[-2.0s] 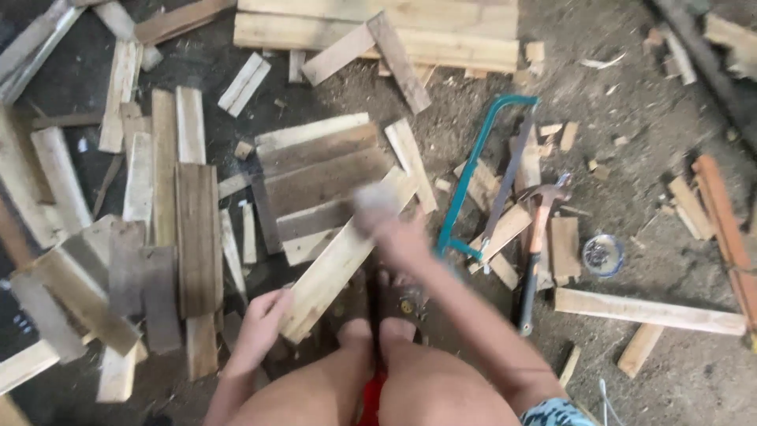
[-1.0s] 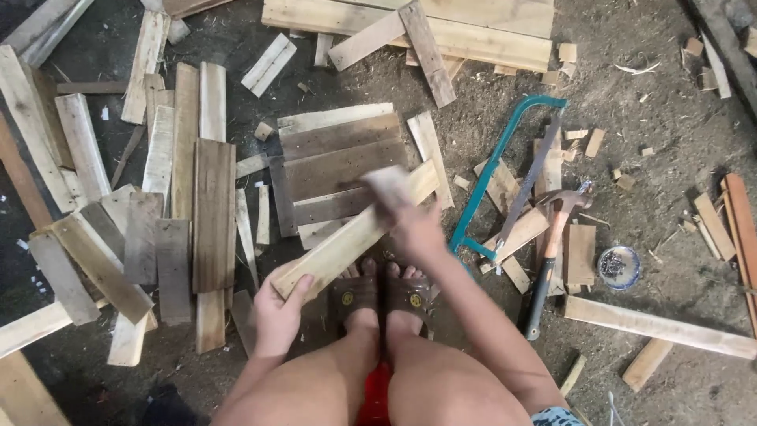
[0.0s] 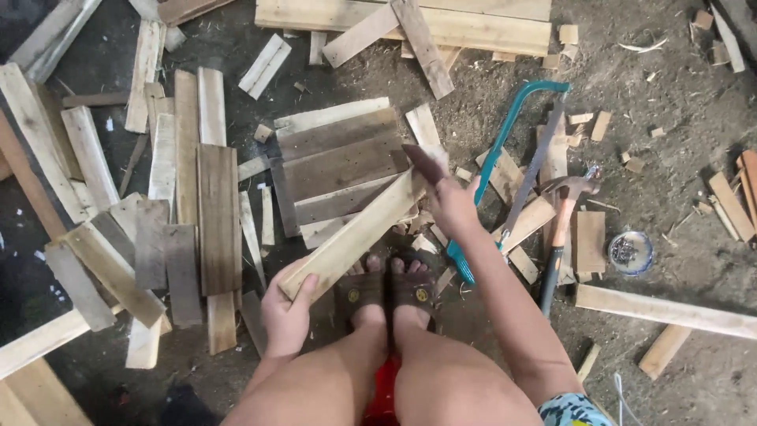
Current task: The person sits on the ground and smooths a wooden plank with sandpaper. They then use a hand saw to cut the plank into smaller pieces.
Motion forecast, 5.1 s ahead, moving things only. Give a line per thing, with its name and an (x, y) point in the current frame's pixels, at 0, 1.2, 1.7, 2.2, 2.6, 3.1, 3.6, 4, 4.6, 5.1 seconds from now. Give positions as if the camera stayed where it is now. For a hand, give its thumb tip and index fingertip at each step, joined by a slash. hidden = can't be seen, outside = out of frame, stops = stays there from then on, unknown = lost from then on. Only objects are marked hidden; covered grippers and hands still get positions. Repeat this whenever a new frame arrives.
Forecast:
pale wooden plank: (360, 232) (366, 221) (365, 225) (370, 233) (374, 232) (373, 217) stops
folded sandpaper: (426, 166) (341, 236) (413, 160) (407, 166) (410, 165) (442, 155) (422, 166) (397, 175) (369, 198) (343, 224)
left hand: (312, 283)/(301, 267) (300, 274)/(313, 271) (301, 272)/(316, 279) (315, 277)/(320, 270) (355, 308)/(349, 289) (322, 277)/(328, 259) (283, 274)/(274, 271) (328, 288)/(329, 281) stops
right hand: (430, 185)/(423, 173) (362, 275)/(338, 249) (409, 189)/(407, 164) (410, 199)/(399, 169) (409, 198)/(404, 164) (436, 177)/(433, 157) (424, 196)/(415, 167) (397, 218)/(387, 177) (380, 238)/(359, 199) (358, 253)/(341, 229)

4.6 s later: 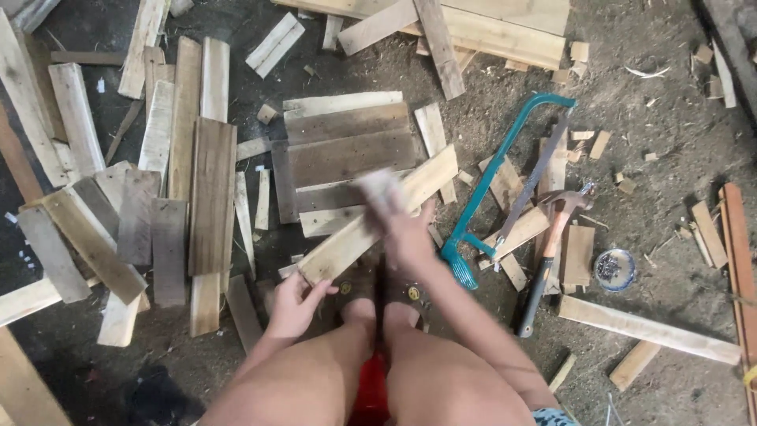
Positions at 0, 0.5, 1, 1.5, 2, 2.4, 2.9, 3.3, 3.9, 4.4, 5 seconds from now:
pale wooden plank: (380, 215) (379, 213) (377, 212) (379, 215) (377, 215) (377, 218) (384, 221) (388, 218) (381, 225) (368, 215) (350, 224)
folded sandpaper: (378, 193) (350, 217) (364, 220) (366, 222) (393, 192) (411, 176) (447, 162) (434, 173) (439, 178) (396, 184) (420, 178)
left hand: (328, 283)/(325, 277) (330, 282)/(326, 277) (322, 279)/(321, 276) (319, 275)/(318, 275) (319, 274)/(318, 270) (326, 280)/(319, 274) (332, 279)/(315, 276) (332, 278)/(316, 278) (333, 283)/(313, 290) (279, 279)/(287, 251) (266, 267)/(262, 241)
right hand: (386, 234)/(368, 193) (363, 248)/(348, 222) (393, 246)/(360, 226) (390, 249)/(357, 228) (415, 218)/(389, 202) (420, 208)/(413, 186) (437, 190)/(453, 169) (449, 203)/(473, 159) (434, 200)/(438, 202) (398, 209)/(385, 174) (417, 202)/(421, 179)

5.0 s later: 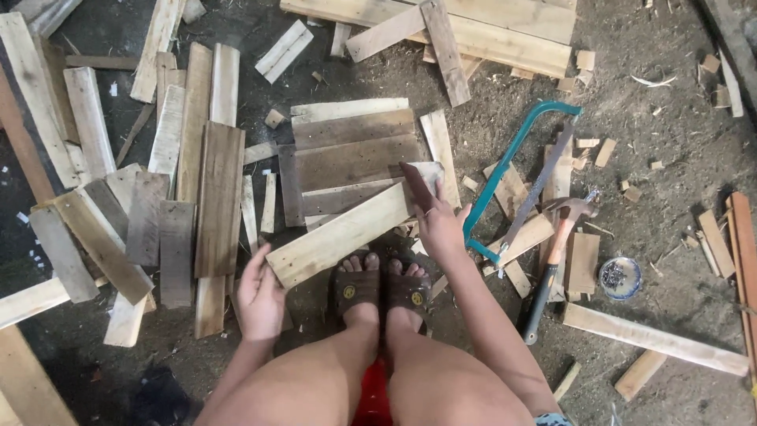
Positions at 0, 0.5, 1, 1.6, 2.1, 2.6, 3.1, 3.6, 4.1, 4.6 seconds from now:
pale wooden plank: (352, 230) (361, 231) (361, 230) (364, 230) (371, 234) (385, 240) (390, 246) (393, 243) (393, 247) (395, 249)
folded sandpaper: (422, 185) (335, 256) (361, 231) (417, 203) (390, 200) (417, 199) (456, 203) (456, 206) (458, 203) (456, 212)
left hand: (267, 271)/(264, 246) (286, 272)/(289, 264) (286, 270)/(286, 264) (293, 277)/(292, 269) (310, 295)/(302, 274) (320, 302)/(313, 280) (321, 303)/(321, 283) (320, 299)/(320, 279) (322, 301)/(322, 284) (319, 304)/(325, 285)
right hand: (419, 209)/(422, 186) (354, 283)/(338, 269) (376, 265)/(361, 241) (434, 238)/(426, 224) (397, 237)/(386, 191) (433, 239)/(423, 197) (454, 224)/(456, 193) (457, 230)/(457, 205) (454, 227)/(453, 195) (454, 236)/(452, 205)

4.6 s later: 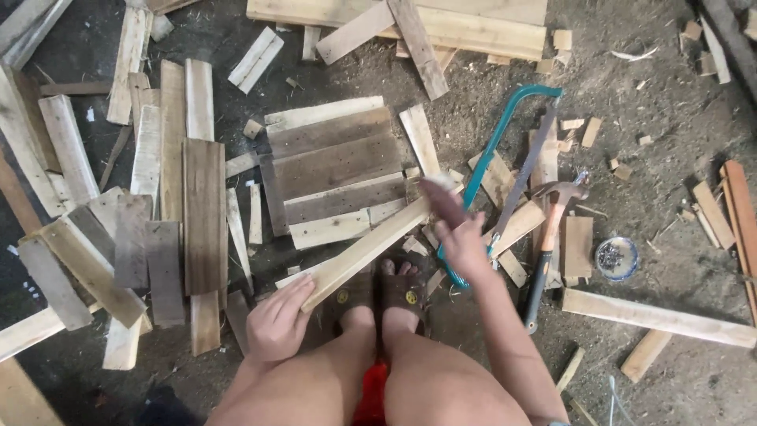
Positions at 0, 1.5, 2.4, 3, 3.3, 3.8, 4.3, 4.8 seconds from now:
pale wooden plank: (380, 241) (378, 235) (359, 225) (362, 226) (359, 229) (358, 228) (354, 230) (364, 233)
folded sandpaper: (442, 200) (493, 187) (382, 212) (358, 232) (440, 176) stops
left hand: (307, 302)/(310, 283) (309, 299)/(311, 288) (293, 279)/(299, 271) (295, 278)/(302, 273) (293, 280)/(301, 275) (290, 277)/(299, 275) (291, 281)/(297, 275) (328, 289)/(320, 281)
right hand: (441, 224)/(438, 193) (483, 214)/(480, 210) (389, 247)/(386, 204) (370, 268)/(357, 225) (437, 201)/(451, 204) (432, 203)/(446, 222) (436, 203)/(451, 216) (429, 199)/(431, 214)

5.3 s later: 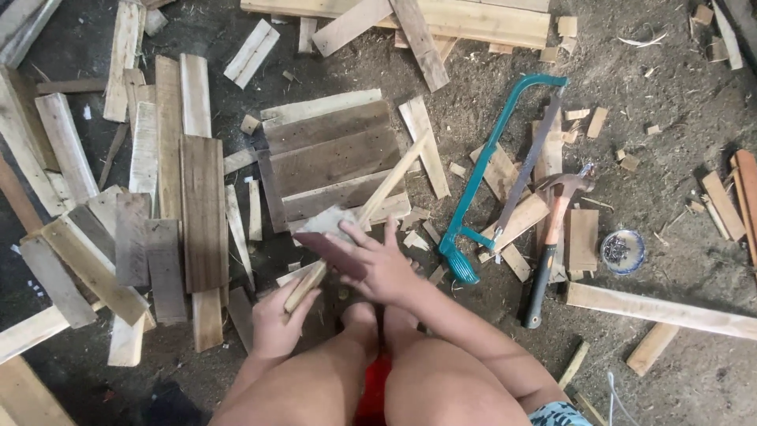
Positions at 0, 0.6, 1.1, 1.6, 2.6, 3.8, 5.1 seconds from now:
pale wooden plank: (360, 221) (364, 224) (370, 228) (368, 235) (368, 244) (358, 235) (373, 235)
folded sandpaper: (330, 240) (333, 244) (438, 157) (438, 177) (367, 228) (353, 208) (357, 241)
left hand: (314, 297)/(303, 280) (312, 299)/(307, 273) (313, 301)/(316, 276) (314, 301)/(320, 275) (317, 306)/(326, 287) (304, 304)/(302, 286) (318, 300)/(316, 281)
right hand: (341, 279)/(327, 243) (336, 285)/(324, 240) (431, 184)/(433, 163) (440, 199)/(437, 188) (372, 261)/(368, 234) (366, 244)/(341, 197) (368, 272)/(351, 242)

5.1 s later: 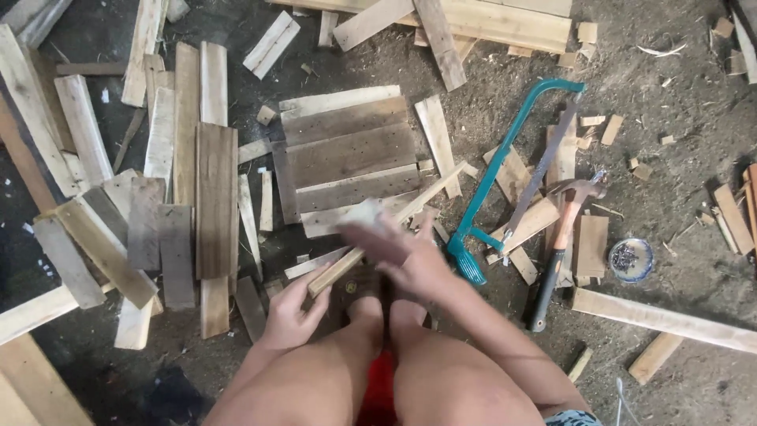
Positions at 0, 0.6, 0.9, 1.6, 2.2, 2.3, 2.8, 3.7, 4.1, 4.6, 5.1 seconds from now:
pale wooden plank: (387, 227) (396, 231) (392, 233) (390, 231) (372, 221) (376, 223) (377, 221) (358, 199) (357, 197) (361, 199) (353, 198)
folded sandpaper: (371, 232) (416, 208) (397, 221) (420, 206) (421, 202) (366, 238) (373, 231) (467, 194) (460, 177) (393, 187) (405, 167)
left hand: (329, 290)/(327, 271) (328, 299)/(334, 268) (322, 299)/(329, 271) (324, 295)/(325, 268) (309, 274)/(313, 264) (299, 265)/(313, 263) (296, 264)/(300, 246) (290, 265)/(333, 275) (305, 265)/(310, 267) (306, 268)/(314, 278) (303, 262)/(309, 277)
right hand: (382, 264)/(364, 233) (425, 240)/(417, 191) (403, 259)/(404, 211) (432, 244)/(412, 204) (410, 235)/(414, 216) (374, 271)/(369, 237) (379, 259)/(373, 229) (458, 218)/(455, 223) (451, 205)/(457, 194) (393, 203)/(378, 196) (397, 191)/(428, 204)

